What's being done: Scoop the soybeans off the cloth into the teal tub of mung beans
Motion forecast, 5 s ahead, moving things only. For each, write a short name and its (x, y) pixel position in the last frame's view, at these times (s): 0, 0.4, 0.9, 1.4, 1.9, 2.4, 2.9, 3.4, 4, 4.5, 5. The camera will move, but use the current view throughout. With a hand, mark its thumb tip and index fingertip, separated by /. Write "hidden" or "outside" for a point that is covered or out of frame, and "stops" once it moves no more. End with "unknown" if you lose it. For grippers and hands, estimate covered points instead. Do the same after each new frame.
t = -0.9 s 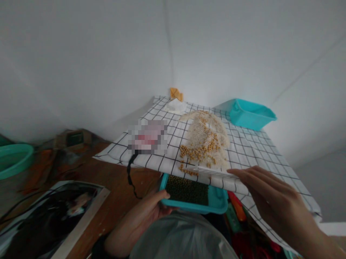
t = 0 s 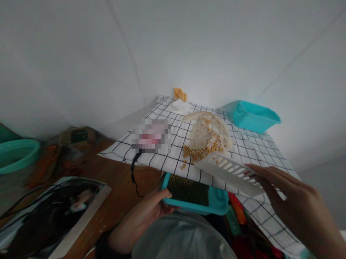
white slotted plastic divider: (229, 173) (224, 169) (215, 167) (221, 173) (214, 166) (209, 178) (218, 163) (217, 163) (214, 155) (208, 161) (208, 173)
teal tub of mung beans: (194, 194) (193, 195) (191, 191) (190, 191) (191, 191) (190, 191) (190, 191) (189, 191) (188, 192) (187, 190) (186, 190)
left hand: (173, 194)/(170, 196) (172, 195)/(171, 196) (171, 193)/(167, 193) (170, 193)/(167, 191) (170, 194)/(167, 192) (170, 193)/(168, 192) (170, 192)/(167, 193) (169, 192)/(168, 192) (168, 192)/(167, 191) (165, 191)/(167, 187) (165, 189)/(169, 186)
right hand: (261, 180)/(244, 169) (250, 175)/(238, 166) (241, 173)/(229, 166) (252, 178)/(239, 169) (240, 174)/(226, 164) (245, 189)/(225, 178) (245, 169)/(232, 160) (243, 171)/(229, 162) (238, 157)/(224, 150) (236, 169)/(216, 163) (245, 190)/(223, 179)

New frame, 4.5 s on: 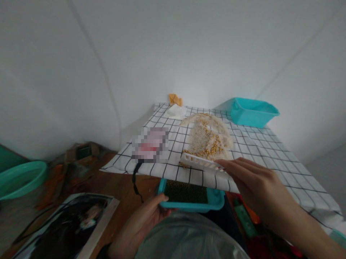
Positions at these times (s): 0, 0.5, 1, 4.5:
white slotted plastic divider: (206, 165) (207, 177) (227, 177) (278, 188)
teal tub of mung beans: (191, 196) (191, 195) (201, 201) (214, 205)
left hand: (169, 198)/(171, 195) (169, 197)/(172, 194) (180, 204)/(180, 202) (193, 207)/(191, 201)
right hand: (235, 169)/(215, 165) (246, 191)/(222, 182) (263, 181)/(241, 174) (311, 189)/(299, 178)

